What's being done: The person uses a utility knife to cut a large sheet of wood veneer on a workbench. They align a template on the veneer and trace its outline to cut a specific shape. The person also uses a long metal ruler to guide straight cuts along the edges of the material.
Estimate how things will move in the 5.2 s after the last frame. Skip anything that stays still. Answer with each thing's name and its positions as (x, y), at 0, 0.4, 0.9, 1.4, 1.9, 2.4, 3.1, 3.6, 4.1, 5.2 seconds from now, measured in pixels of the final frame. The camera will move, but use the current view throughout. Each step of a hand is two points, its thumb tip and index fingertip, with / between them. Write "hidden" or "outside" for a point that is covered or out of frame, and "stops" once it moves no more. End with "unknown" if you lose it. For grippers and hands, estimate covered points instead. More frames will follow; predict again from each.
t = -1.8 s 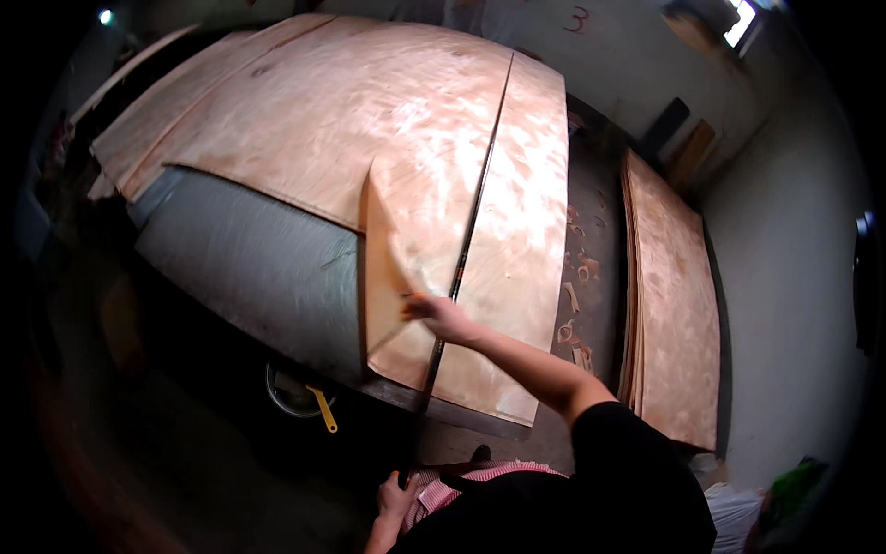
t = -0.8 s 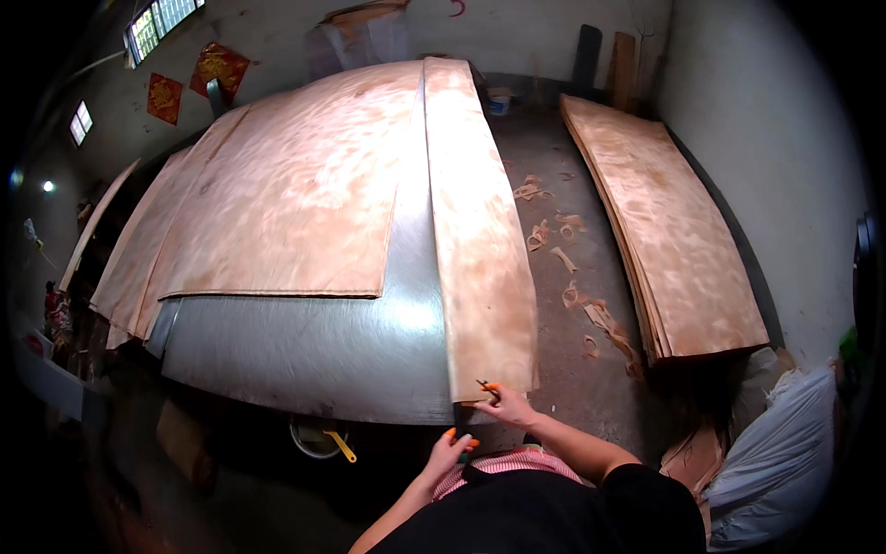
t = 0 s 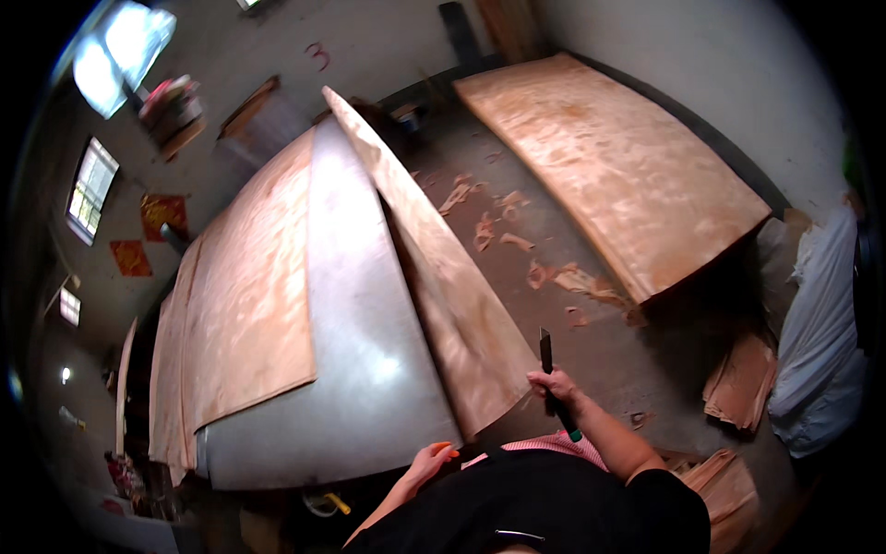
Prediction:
large wood veneer sheet: (436, 270) (528, 195) (577, 161) (582, 163) (573, 156) (552, 151) (542, 204) (552, 222) (546, 227) (596, 242)
long black rod: (561, 410) (669, 374) (747, 272) (750, 268) (746, 264) (737, 250) (740, 232) (724, 248) (720, 257) (710, 278)
utility knife: (545, 353) (673, 282) (727, 207) (726, 199) (720, 202) (706, 199) (713, 199) (705, 218) (701, 224) (696, 255)
left hand: (450, 449)/(451, 446) (525, 400)/(520, 403) (568, 320)/(576, 342) (562, 335)/(570, 330) (555, 343)/(555, 343) (569, 328)/(570, 333) (555, 348)/(560, 347) (538, 358)/(540, 360) (543, 364)/(547, 365) (582, 344)/(583, 344)
right hand: (528, 375)/(535, 383) (663, 301)/(668, 308) (719, 222)/(719, 224) (718, 215)/(722, 217) (715, 213)/(716, 214) (707, 207)/(710, 201) (712, 210)/(717, 199) (703, 228)/(708, 224) (701, 237)/(704, 232) (696, 260)/(703, 254)

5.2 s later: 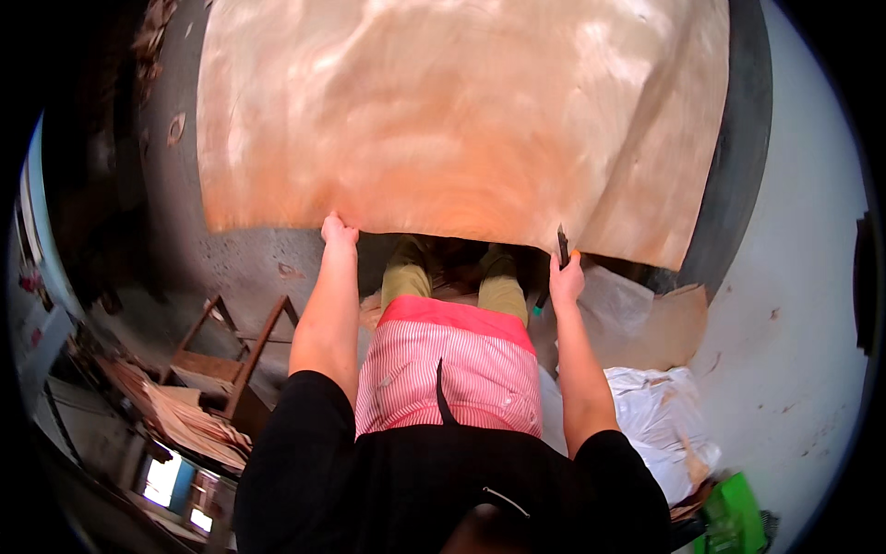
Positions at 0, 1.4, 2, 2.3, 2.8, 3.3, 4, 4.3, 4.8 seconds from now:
large wood veneer sheet: (457, 83) (564, 1) outside outside outside (498, 27) (518, 57) (527, 56) (530, 60)
long black rod: (541, 298) (787, 204) (808, 122) outside outside (535, 35) (528, 52) stops
utility knife: (562, 247) (680, 342) (657, 342) (536, 282) (520, 239) (538, 244) (556, 252) (558, 254) (559, 261)
left hand: (333, 209)/(339, 204) (475, 216)/(456, 192) (438, 208)/(422, 191) (334, 215)/(321, 221) (325, 202)/(338, 209) (305, 202)/(324, 216) (298, 200)/(310, 211) (294, 202)/(310, 206) (289, 228)/(292, 230)
right hand: (555, 253)/(571, 254) (676, 347)/(679, 355) (649, 346)/(652, 352) (528, 294)/(534, 290) (514, 251)/(521, 248) (537, 244)/(536, 245) (550, 245)/(540, 245) (551, 244)/(545, 244) (553, 246)/(549, 249)

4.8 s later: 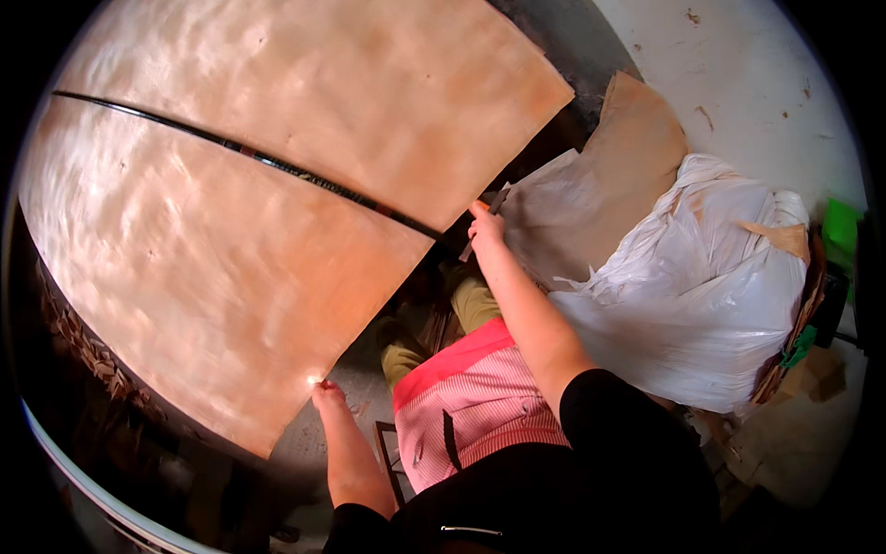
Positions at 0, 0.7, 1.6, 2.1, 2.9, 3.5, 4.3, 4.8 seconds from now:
large wood veneer sheet: (249, 159) (251, 161) (260, 155) (230, 236) (219, 241) (57, 184) stops
long black rod: (242, 150) (242, 150) (242, 150) (242, 150) (205, 151) (90, 257) (92, 470) (96, 500)
utility knife: (494, 205) (499, 199) (493, 187) (483, 207) (469, 235) (460, 325) (371, 490) (208, 538)
left hand: (314, 380)/(316, 380) (310, 385)/(311, 382) (311, 375)/(317, 374) (310, 386)/(319, 387) (251, 409)/(246, 421) (299, 461)/(286, 459) (303, 506)/(299, 496) (294, 536)/(295, 529)
right hand: (474, 201)/(476, 205) (476, 197)/(484, 201) (471, 189)/(479, 192) (469, 192)/(475, 202) (463, 243)/(471, 228) (455, 335)/(464, 327) (362, 493)/(366, 484) (214, 538)/(222, 535)

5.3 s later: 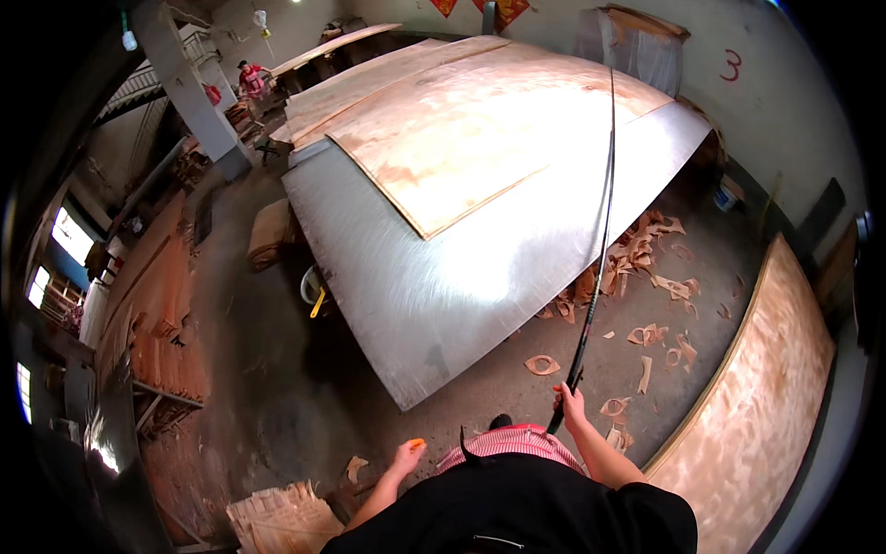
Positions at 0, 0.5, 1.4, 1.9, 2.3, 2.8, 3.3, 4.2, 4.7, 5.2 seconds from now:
large wood veneer sheet: (478, 125) (478, 125) (462, 146) (472, 147) (460, 187) (496, 178) (502, 168) stops
long black rod: (606, 229) (611, 214) (598, 180) (603, 178) (611, 182) (605, 219) (582, 199) (553, 171) stops
utility knife: (574, 384) (589, 361) (573, 343) (579, 337) (583, 333) (556, 331) (547, 322) (679, 338) (695, 244) (648, 174)
left hand: (425, 446)/(422, 441) (431, 306)/(418, 291) (426, 198)/(418, 206) (472, 225)/(475, 227) (486, 342)/(487, 350) (434, 382)/(438, 379) (503, 309)/(506, 322) (635, 270)/(634, 269) (643, 220)/(643, 225) (632, 199)/(639, 208)
right hand: (565, 385)/(559, 392) (574, 365)/(570, 371) (559, 348)/(558, 353) (570, 344)/(566, 352) (568, 331)/(561, 339) (547, 331)/(539, 333) (553, 332)/(547, 322) (679, 340)/(677, 336) (699, 252)/(698, 247) (658, 180)/(653, 176)

